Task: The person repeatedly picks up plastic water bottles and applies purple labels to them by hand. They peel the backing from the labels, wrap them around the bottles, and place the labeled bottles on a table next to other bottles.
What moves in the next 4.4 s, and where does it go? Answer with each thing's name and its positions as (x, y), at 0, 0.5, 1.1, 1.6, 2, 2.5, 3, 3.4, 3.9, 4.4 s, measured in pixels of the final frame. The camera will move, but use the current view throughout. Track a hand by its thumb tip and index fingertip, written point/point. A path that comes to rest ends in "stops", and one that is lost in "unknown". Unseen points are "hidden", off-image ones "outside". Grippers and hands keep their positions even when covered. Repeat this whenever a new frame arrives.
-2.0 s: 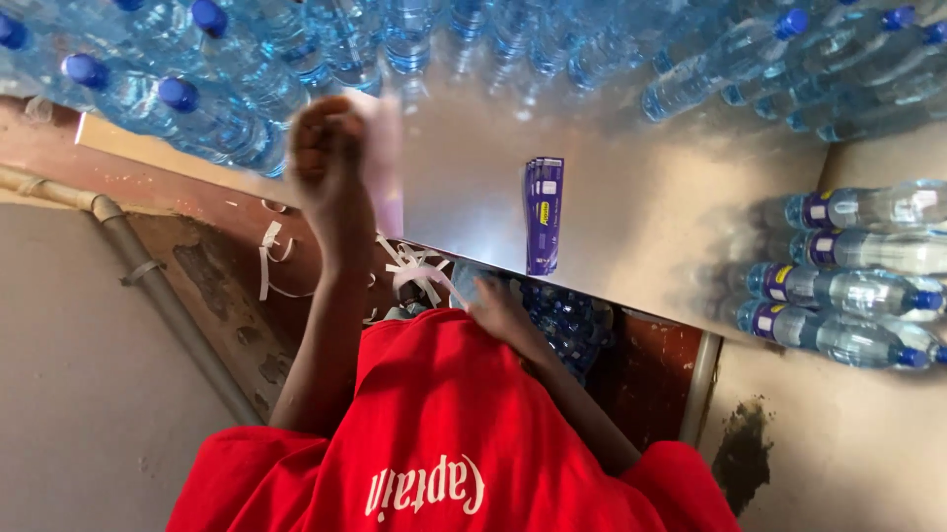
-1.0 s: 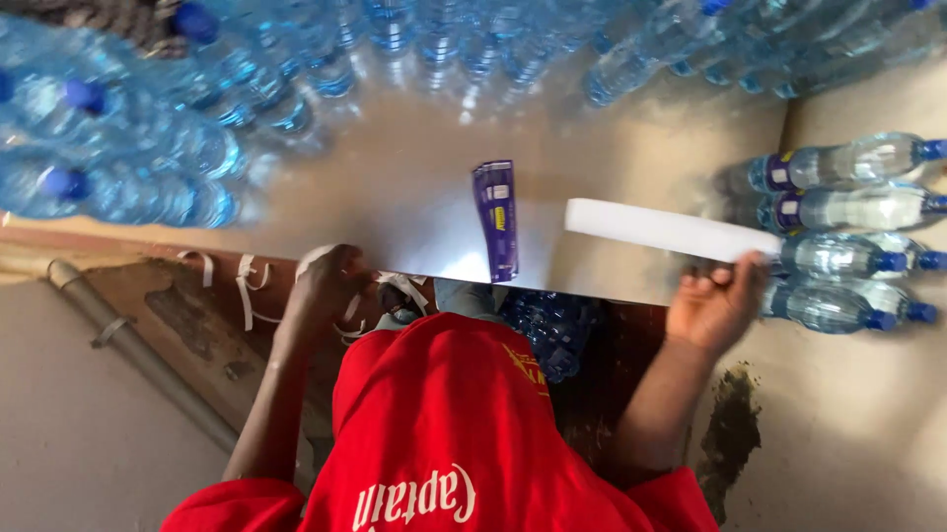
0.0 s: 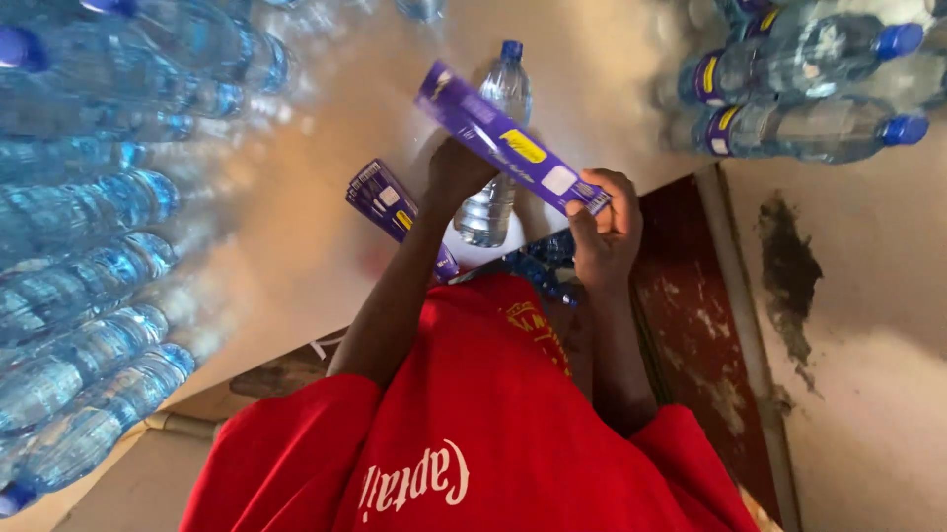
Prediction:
purple bottle label: (511, 140) (472, 207) (472, 213) (470, 214) (462, 217) (446, 218) (447, 215) (440, 227) (465, 247) (485, 255)
clear water bottle with blue cap: (496, 145) (496, 154) (497, 158) (492, 165) (478, 163) (455, 174) (454, 173) (453, 186) (488, 189) (580, 186)
left hand: (520, 168)/(488, 139) (456, 184)/(455, 195) (458, 200)/(448, 188) (454, 199)/(447, 196) (440, 191)/(437, 190) (433, 208)/(446, 216) (430, 204)/(444, 213) (419, 205)/(420, 212) (434, 218)/(431, 195) (524, 294)/(500, 200)
right hand: (574, 203)/(590, 172) (519, 226)/(529, 204) (531, 219)/(523, 225) (522, 217)/(517, 220) (498, 207)/(490, 201) (477, 200)/(462, 193) (497, 184)/(463, 189) (485, 200)/(462, 184) (513, 174)/(461, 154) (550, 236)/(548, 169)

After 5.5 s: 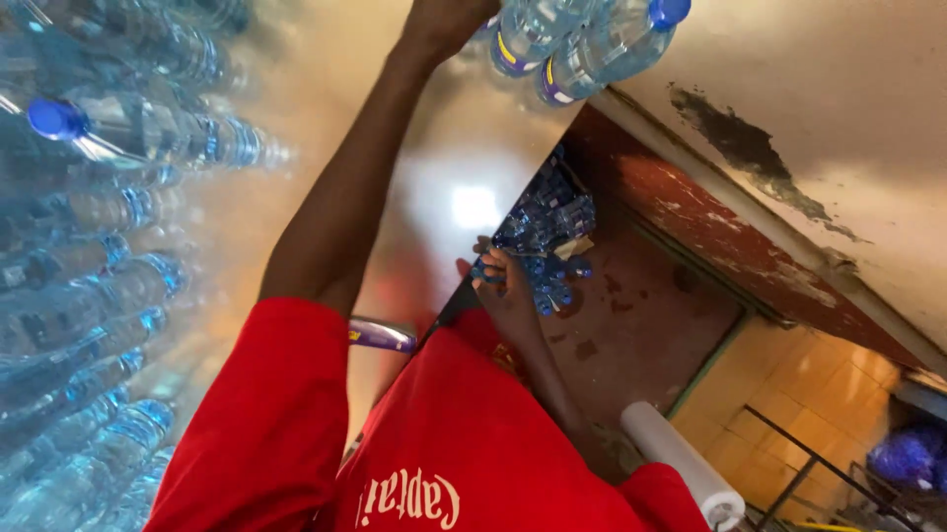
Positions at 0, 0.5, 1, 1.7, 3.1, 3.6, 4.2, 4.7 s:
stack of purple labels: (377, 335) (377, 335) (376, 333) (340, 350) (327, 335) stops
purple bottle label: hidden hidden hidden hidden outside outside (388, 222) (397, 188)
right hand: (477, 280)/(493, 250) (448, 260)/(463, 230) (376, 319)/(383, 301) (364, 347)/(353, 337) (409, 417)/(376, 394) outside/(263, 521) (439, 196)/(447, 185) (490, 254)/(481, 219)

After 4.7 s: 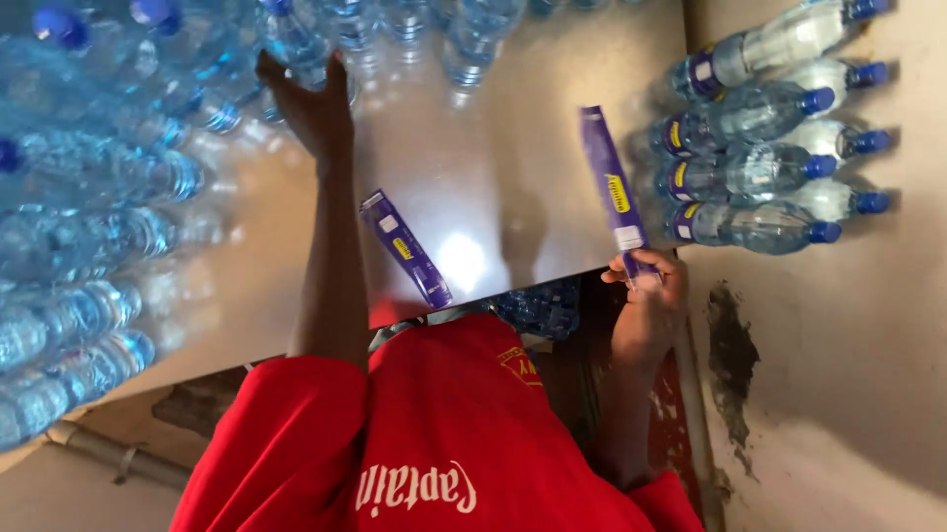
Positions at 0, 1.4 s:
purple bottle label: (616, 192) (487, 266)
clear water bottle with blue cap: (300, 44) (508, 215)
left hand: (339, 54)/(267, 47) (473, 244)/(466, 246)
right hand: (649, 280)/(639, 257) (537, 273)/(531, 275)

